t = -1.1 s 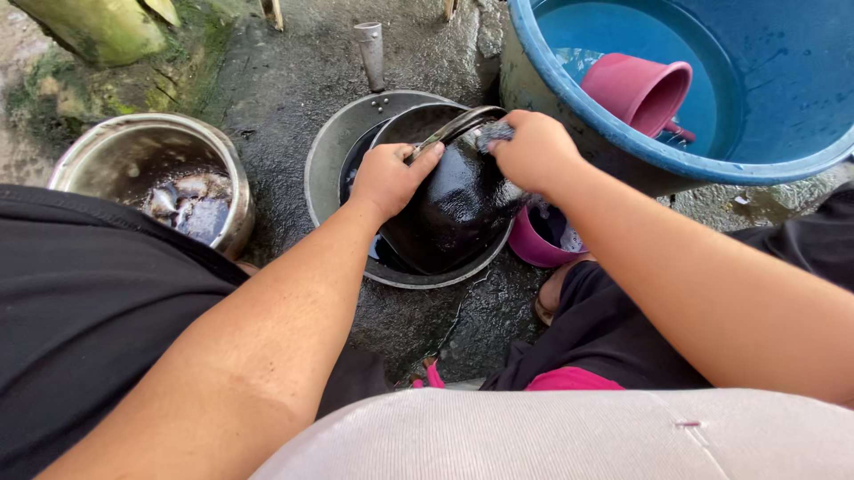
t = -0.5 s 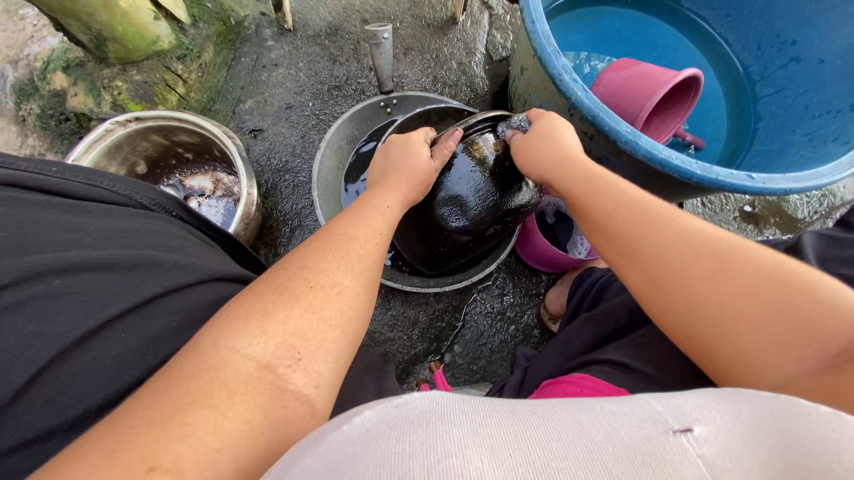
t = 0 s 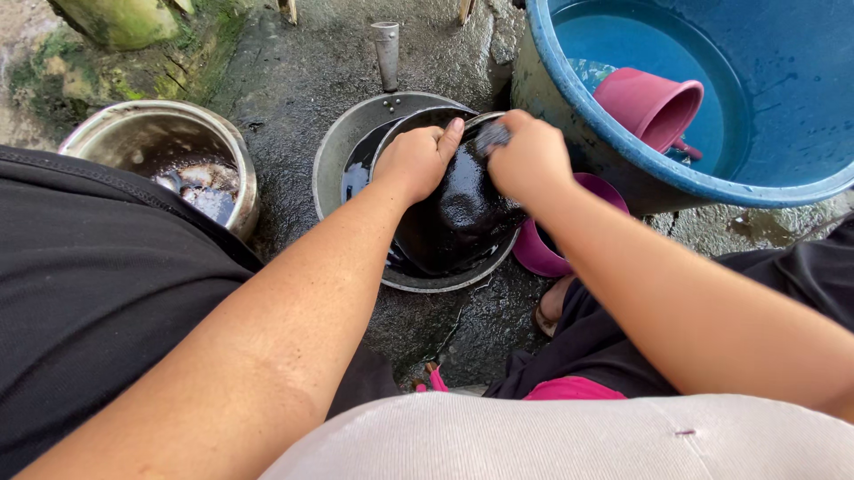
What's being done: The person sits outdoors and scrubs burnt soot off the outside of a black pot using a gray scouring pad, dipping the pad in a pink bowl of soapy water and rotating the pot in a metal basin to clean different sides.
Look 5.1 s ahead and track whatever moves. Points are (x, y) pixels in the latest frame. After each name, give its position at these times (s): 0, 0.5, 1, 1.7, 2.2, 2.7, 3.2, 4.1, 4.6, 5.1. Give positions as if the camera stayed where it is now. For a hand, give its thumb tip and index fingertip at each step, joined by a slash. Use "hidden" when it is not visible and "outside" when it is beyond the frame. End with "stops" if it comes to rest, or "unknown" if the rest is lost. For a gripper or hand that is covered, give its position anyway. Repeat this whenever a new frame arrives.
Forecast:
gray scouring pad: (491, 137) (494, 137) (523, 126) (526, 131) (480, 155) (494, 145) (534, 137) (492, 142) (497, 142) (528, 132)
left hand: (461, 120)/(447, 148) (463, 123)/(450, 152) (467, 126)/(451, 154) (471, 129)/(451, 158) stops
right hand: (486, 138)/(495, 117) (489, 134)/(495, 118) (499, 135)/(513, 133) (504, 141)/(516, 139) (481, 148)/(494, 133) (489, 142)/(500, 127) (506, 149)/(522, 146) (487, 139)/(499, 124) (487, 134)/(503, 118) (504, 136)/(518, 134)

